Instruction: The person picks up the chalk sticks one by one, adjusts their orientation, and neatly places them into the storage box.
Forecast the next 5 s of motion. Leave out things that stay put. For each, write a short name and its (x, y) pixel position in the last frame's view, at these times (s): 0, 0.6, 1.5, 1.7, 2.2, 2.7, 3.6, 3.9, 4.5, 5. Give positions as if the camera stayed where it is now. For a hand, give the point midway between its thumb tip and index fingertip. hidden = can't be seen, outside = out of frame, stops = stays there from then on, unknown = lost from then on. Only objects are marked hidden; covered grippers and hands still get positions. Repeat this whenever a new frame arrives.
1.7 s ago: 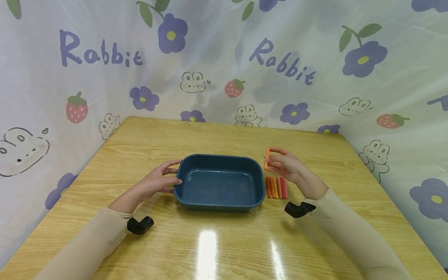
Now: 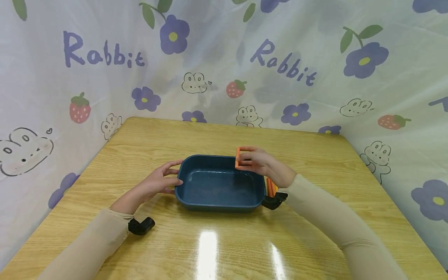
orange chalk stick: (237, 158) (227, 160) (203, 168) (200, 171) (195, 178) (192, 183) stops
right hand: (231, 153) (220, 155) (195, 168) (191, 171) (186, 179) (188, 177) (193, 169) (202, 168) (229, 167) (245, 168)

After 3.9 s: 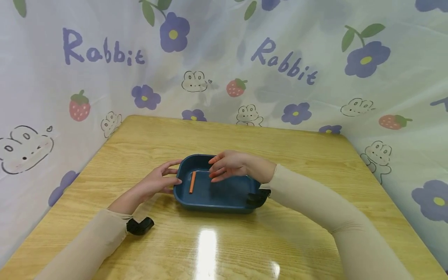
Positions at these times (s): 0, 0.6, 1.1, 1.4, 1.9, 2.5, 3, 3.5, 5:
pink chalk stick: hidden (287, 191) (287, 191) (287, 191) (287, 191) (287, 191) (287, 191) (286, 189) (279, 174)
right hand: (202, 167) (229, 166) (245, 168) (254, 170) (265, 175) (279, 181) (284, 182) (278, 184) (274, 169)

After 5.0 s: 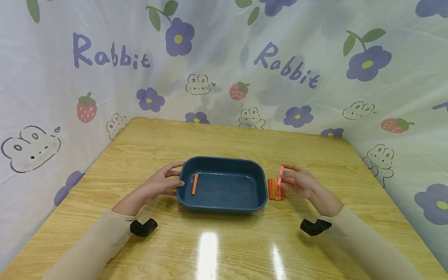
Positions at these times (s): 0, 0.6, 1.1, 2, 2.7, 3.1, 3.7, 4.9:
pink chalk stick: (281, 176) (270, 166) (256, 162) (230, 160) (215, 164) (207, 169) (202, 176) (199, 182)
right hand: (276, 171) (266, 161) (252, 156) (223, 155) (206, 163) (198, 169) (193, 177) (198, 172)

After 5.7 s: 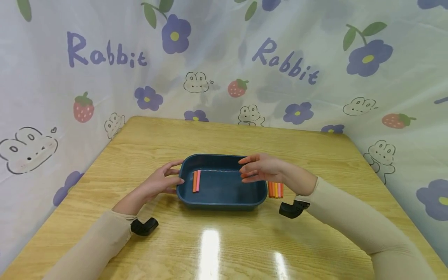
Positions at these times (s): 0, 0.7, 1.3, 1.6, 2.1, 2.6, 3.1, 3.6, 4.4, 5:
red-orange chalk stick: (282, 190) (282, 190) (282, 190) (282, 190) (282, 190) (280, 187) (281, 183) (279, 176) (268, 166) (257, 160)
right hand: (234, 166) (264, 172) (279, 178) (279, 181) (275, 183) (274, 184) (275, 180) (275, 171) (264, 163) (253, 156)

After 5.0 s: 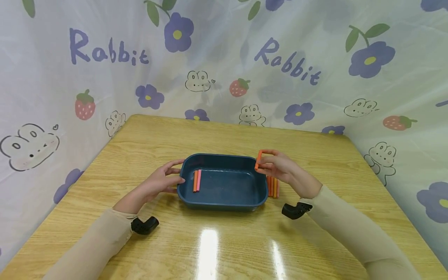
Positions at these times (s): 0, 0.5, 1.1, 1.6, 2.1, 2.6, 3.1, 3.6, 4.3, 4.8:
red-orange chalk stick: (258, 160) (248, 158) (234, 157) (220, 162) (210, 168) (205, 175) (201, 179) stops
right hand: (254, 156) (243, 154) (228, 153) (211, 161) (201, 169) (197, 178) (195, 179) (199, 173) (213, 165) (232, 166)

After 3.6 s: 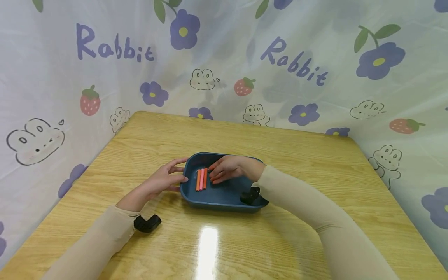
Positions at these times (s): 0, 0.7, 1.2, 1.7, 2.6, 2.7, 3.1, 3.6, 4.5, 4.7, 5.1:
pale pink chalk stick: (283, 189) (283, 189) (283, 189) (283, 189) (283, 189) (283, 189) (283, 189) (283, 188) (282, 182) (281, 180) (279, 174)
right hand: (202, 172) (217, 164) (236, 166) (256, 168) (279, 181) (280, 181) (276, 184) (274, 184) (275, 176) (275, 175) (274, 169)

